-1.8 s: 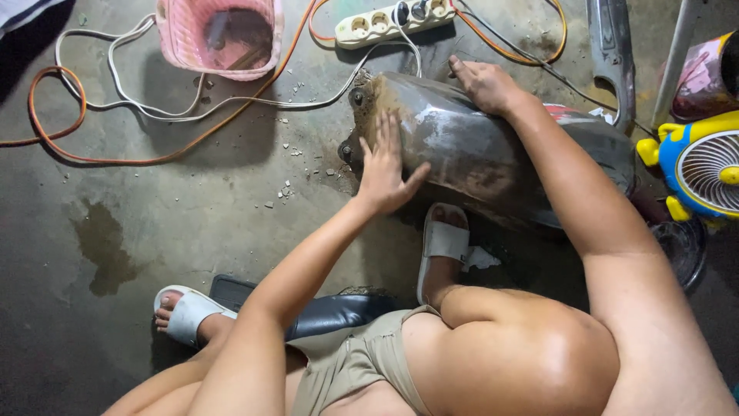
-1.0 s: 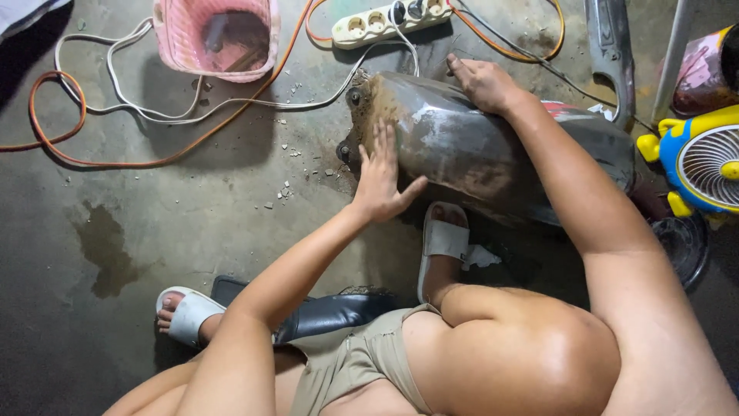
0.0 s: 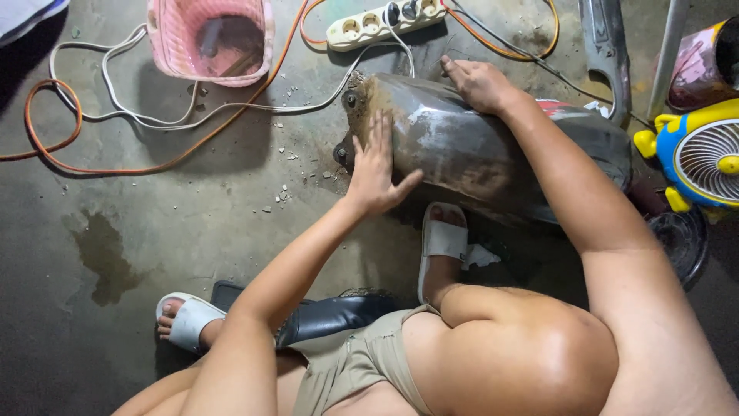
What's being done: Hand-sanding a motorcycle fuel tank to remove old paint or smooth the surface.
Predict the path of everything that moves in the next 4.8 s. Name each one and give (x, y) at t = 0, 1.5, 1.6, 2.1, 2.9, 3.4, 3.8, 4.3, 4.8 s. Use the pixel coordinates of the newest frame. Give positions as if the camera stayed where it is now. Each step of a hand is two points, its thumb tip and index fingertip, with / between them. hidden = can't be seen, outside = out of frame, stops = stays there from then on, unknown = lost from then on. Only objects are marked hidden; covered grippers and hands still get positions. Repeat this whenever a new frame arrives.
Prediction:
small piece of sandpaper: (380, 131) (378, 151) (376, 134) (378, 117) (381, 145) (386, 150) (388, 119) (396, 120) (379, 116)
left hand: (420, 171)/(385, 117) (416, 185)/(380, 136) (414, 166)/(378, 122) (418, 149)/(386, 104) (422, 181)/(384, 134) (429, 176)/(390, 134) (427, 144)/(394, 103) (438, 138)/(400, 100) (424, 134)/(381, 103)

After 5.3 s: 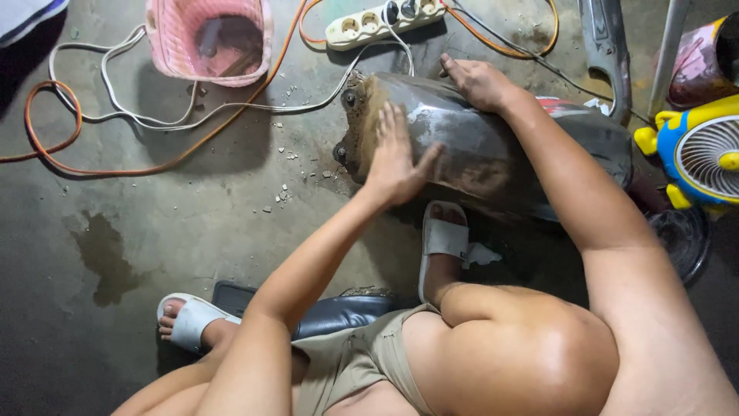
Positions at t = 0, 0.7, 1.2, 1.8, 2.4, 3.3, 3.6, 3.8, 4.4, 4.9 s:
small piece of sandpaper: (391, 121) (386, 120) (393, 131) (393, 136) (393, 139) (389, 136) (386, 130) (384, 126) (390, 136) (395, 135)
left hand: (437, 145)/(392, 107) (434, 137)/(387, 108) (437, 146)/(389, 118) (438, 153)/(391, 122) (440, 157)/(391, 127) (435, 151)/(385, 124) (433, 153)/(387, 117) (431, 149)/(386, 115) (434, 158)/(391, 125) (440, 154)/(392, 122)

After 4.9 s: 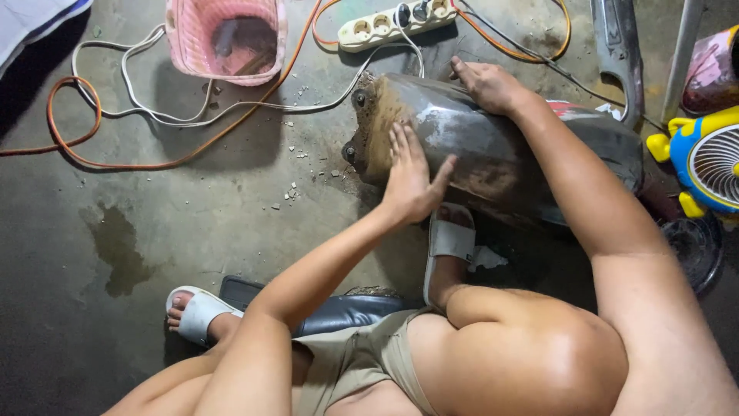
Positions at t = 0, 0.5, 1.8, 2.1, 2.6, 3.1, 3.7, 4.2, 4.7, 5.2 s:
small piece of sandpaper: (404, 138) (391, 130) (390, 129) (395, 125) (403, 139) (393, 130) (400, 138) (392, 140) (398, 145) (392, 142)
left hand: (448, 156)/(401, 125) (439, 148)/(393, 118) (430, 144)/(394, 115) (438, 147)/(398, 116) (448, 162)/(403, 127) (434, 149)/(394, 120) (439, 156)/(398, 128) (435, 155)/(392, 127) (438, 164)/(396, 133) (434, 157)/(392, 131)

